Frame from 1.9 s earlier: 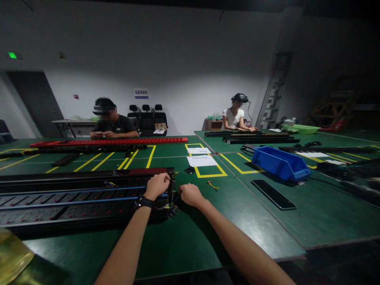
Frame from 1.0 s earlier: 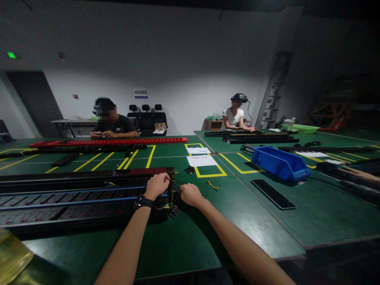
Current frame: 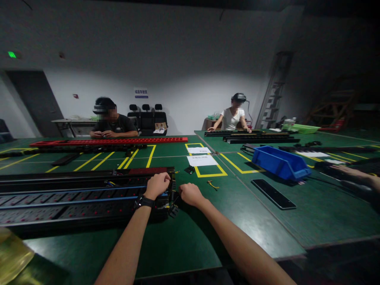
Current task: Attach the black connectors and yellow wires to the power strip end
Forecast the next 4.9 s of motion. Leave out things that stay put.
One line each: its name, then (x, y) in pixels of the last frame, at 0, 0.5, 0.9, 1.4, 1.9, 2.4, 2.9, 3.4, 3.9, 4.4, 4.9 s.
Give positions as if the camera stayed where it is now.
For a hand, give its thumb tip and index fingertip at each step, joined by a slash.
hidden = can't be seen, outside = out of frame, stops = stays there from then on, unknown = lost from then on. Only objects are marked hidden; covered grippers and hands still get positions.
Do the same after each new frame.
short yellow wire: (213, 186) (213, 186) (206, 184) (198, 182) (190, 179) (188, 181) (176, 173) (173, 171) (174, 171) (176, 173) (180, 176)
right hand: (183, 192)/(182, 195) (183, 192)/(181, 194) (201, 174)/(201, 175) (207, 179)/(204, 180) (189, 186)/(186, 185) (189, 185)/(186, 186) (180, 177)/(178, 176) (179, 175)/(178, 173) (179, 176)/(178, 173) (180, 172)/(180, 173) (191, 171)/(189, 167)

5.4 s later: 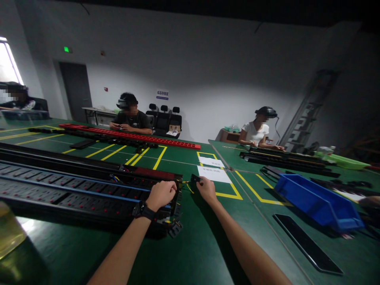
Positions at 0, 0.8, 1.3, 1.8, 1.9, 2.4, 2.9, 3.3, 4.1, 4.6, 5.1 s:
black plastic connector: (195, 181) (190, 182) (188, 183) stops
black plastic connector: (175, 229) (175, 229) (175, 229) (175, 229) (175, 229) (175, 229) (184, 215) (197, 215) (220, 198) (220, 202) (222, 206)
left hand: (172, 189)/(175, 191) (172, 189)/(175, 191) (172, 189)/(175, 191) (172, 189)/(175, 191) (172, 189)/(175, 191) (170, 192)/(170, 193) (168, 194)/(167, 199) (167, 196)/(166, 201) stops
right hand: (199, 182)/(197, 177) (193, 185)/(191, 180) (188, 185)/(187, 181) (187, 184)/(186, 181) (187, 185)/(186, 182) (194, 182)/(196, 179) (181, 219)/(178, 215) (186, 218)/(184, 220) (227, 193)/(225, 197) (227, 197)/(226, 201) (186, 222)/(178, 209)

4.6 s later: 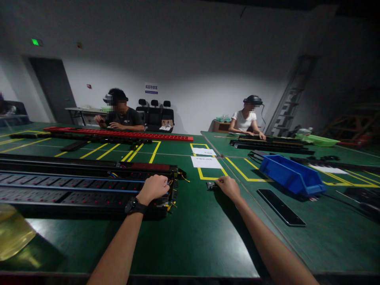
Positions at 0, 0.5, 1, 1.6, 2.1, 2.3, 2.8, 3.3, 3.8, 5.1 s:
black plastic connector: hidden hidden hidden hidden hidden hidden hidden hidden (175, 193) (190, 190)
short yellow wire: hidden hidden hidden hidden (169, 205) (188, 188) (216, 177) (219, 178) (214, 183) (214, 183)
right hand: (218, 181)/(217, 184) (183, 204)/(175, 195) (175, 207)/(170, 206) (175, 206)/(168, 208) (172, 213)/(164, 207) (186, 191)/(185, 193) (215, 176)/(212, 176) (217, 176)/(215, 176) (175, 199)/(171, 187) (189, 193)/(185, 187)

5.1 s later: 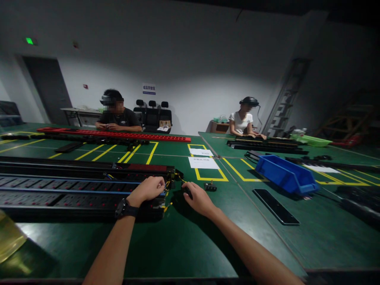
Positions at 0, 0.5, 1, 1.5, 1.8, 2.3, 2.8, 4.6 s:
black plastic connector: (186, 192) (187, 193) (187, 192) (186, 192) (186, 192) (187, 193) (190, 189) (216, 182)
left hand: (162, 187)/(163, 189) (168, 179)/(166, 180) (169, 178)/(166, 177) (171, 178)/(170, 180) (171, 174)/(169, 179) (172, 177)/(170, 176) (172, 179)/(171, 178) (175, 181)/(175, 180)
right hand: (186, 194)/(182, 189) (187, 195)/(182, 189) (186, 195)/(181, 189) (187, 195)/(182, 190) (187, 196)/(182, 189) (188, 196)/(182, 189) (189, 191)/(185, 187) (217, 180)/(216, 179)

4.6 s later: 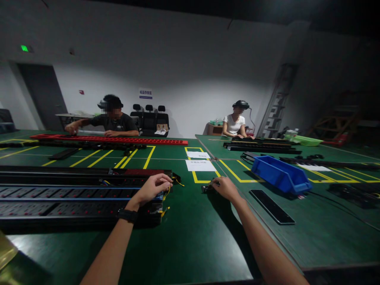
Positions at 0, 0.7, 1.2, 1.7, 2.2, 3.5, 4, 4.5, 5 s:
short yellow wire: (179, 183) (179, 183) (179, 183) (179, 183) (179, 183) (179, 183) (179, 183) (179, 183) (168, 183)
black plastic connector: (176, 177) (176, 177) (176, 177) (176, 177) (176, 177) (185, 185) (199, 181) (200, 184) (201, 187)
short yellow wire: (169, 188) (183, 188) (182, 187) (188, 184) (219, 182) (217, 189) stops
left hand: (172, 185)/(172, 184) (184, 189)/(182, 189) (183, 191)/(185, 188) (183, 196)/(188, 185) (164, 179)/(165, 178) (163, 187)/(165, 189) (163, 186)/(165, 188) (163, 186)/(165, 188) (161, 187)/(159, 187)
right hand: (215, 183)/(213, 182) (184, 192)/(180, 184) (184, 191)/(180, 185) (189, 184)/(188, 184) (219, 182)/(219, 183) (192, 179)/(192, 186) (206, 178)/(207, 184) unknown

